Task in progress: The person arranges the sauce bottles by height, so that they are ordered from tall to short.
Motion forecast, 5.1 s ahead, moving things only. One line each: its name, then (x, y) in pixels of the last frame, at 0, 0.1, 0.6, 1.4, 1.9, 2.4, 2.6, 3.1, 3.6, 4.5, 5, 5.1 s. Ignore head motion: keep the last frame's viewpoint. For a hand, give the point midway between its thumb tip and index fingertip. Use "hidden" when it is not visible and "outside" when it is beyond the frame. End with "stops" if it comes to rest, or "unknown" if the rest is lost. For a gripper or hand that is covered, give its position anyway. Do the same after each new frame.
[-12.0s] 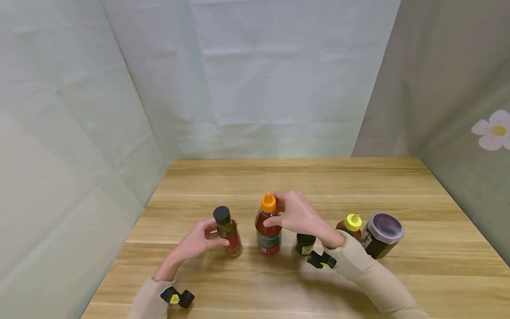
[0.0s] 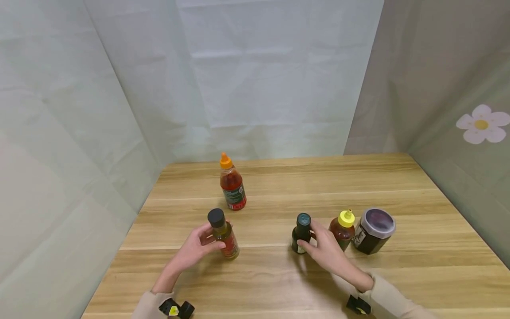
slim olive bottle with black cap and red label: (224, 237) (224, 237) (224, 237) (222, 236) (223, 233) (227, 226) (230, 223) (233, 220) (236, 216) (239, 211) stops
left hand: (217, 233) (217, 233) (218, 233) (216, 231) (217, 228) (221, 222) (224, 219) (226, 215) (230, 210) (233, 205) stops

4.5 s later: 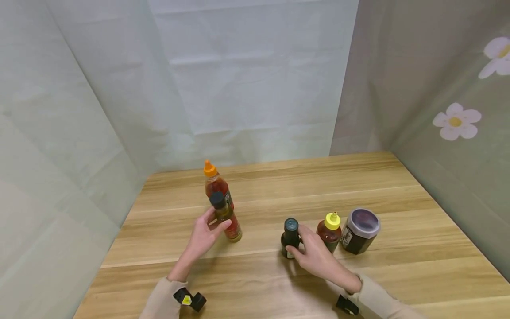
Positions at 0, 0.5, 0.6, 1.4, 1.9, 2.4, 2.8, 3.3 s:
slim olive bottle with black cap and red label: (226, 219) (229, 216) (229, 215) (232, 207) (239, 198) (244, 193) stops
left hand: (219, 212) (222, 210) (222, 210) (226, 201) (233, 192) (239, 188) stops

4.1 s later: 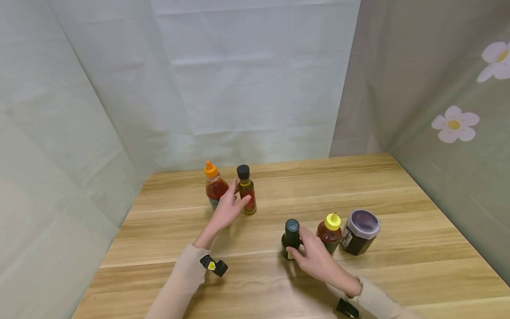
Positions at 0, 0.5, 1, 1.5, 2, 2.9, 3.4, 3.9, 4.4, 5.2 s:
left hand: (235, 185) (234, 202) (245, 220) (257, 233) (268, 244) (285, 248) stops
right hand: (279, 244) (280, 245) (280, 244) (280, 243) (280, 243) (280, 241) (280, 242) (284, 240) (302, 226) (321, 219)

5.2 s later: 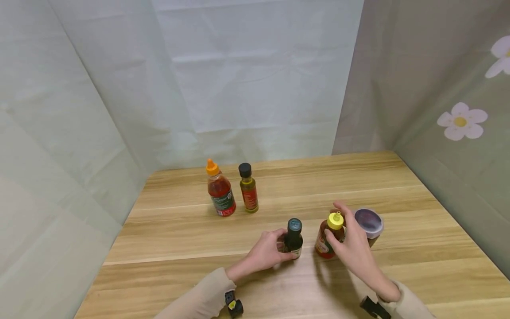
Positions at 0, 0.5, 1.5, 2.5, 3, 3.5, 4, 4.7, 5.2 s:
squeeze bottle with yellow cap: (329, 238) (330, 238) (316, 222) (292, 204) (287, 200) (282, 198) (278, 197) (276, 195) (275, 193)
right hand: (324, 218) (323, 233) (308, 217) (283, 200) (277, 195) (272, 191) (267, 191) (265, 189) (264, 188)

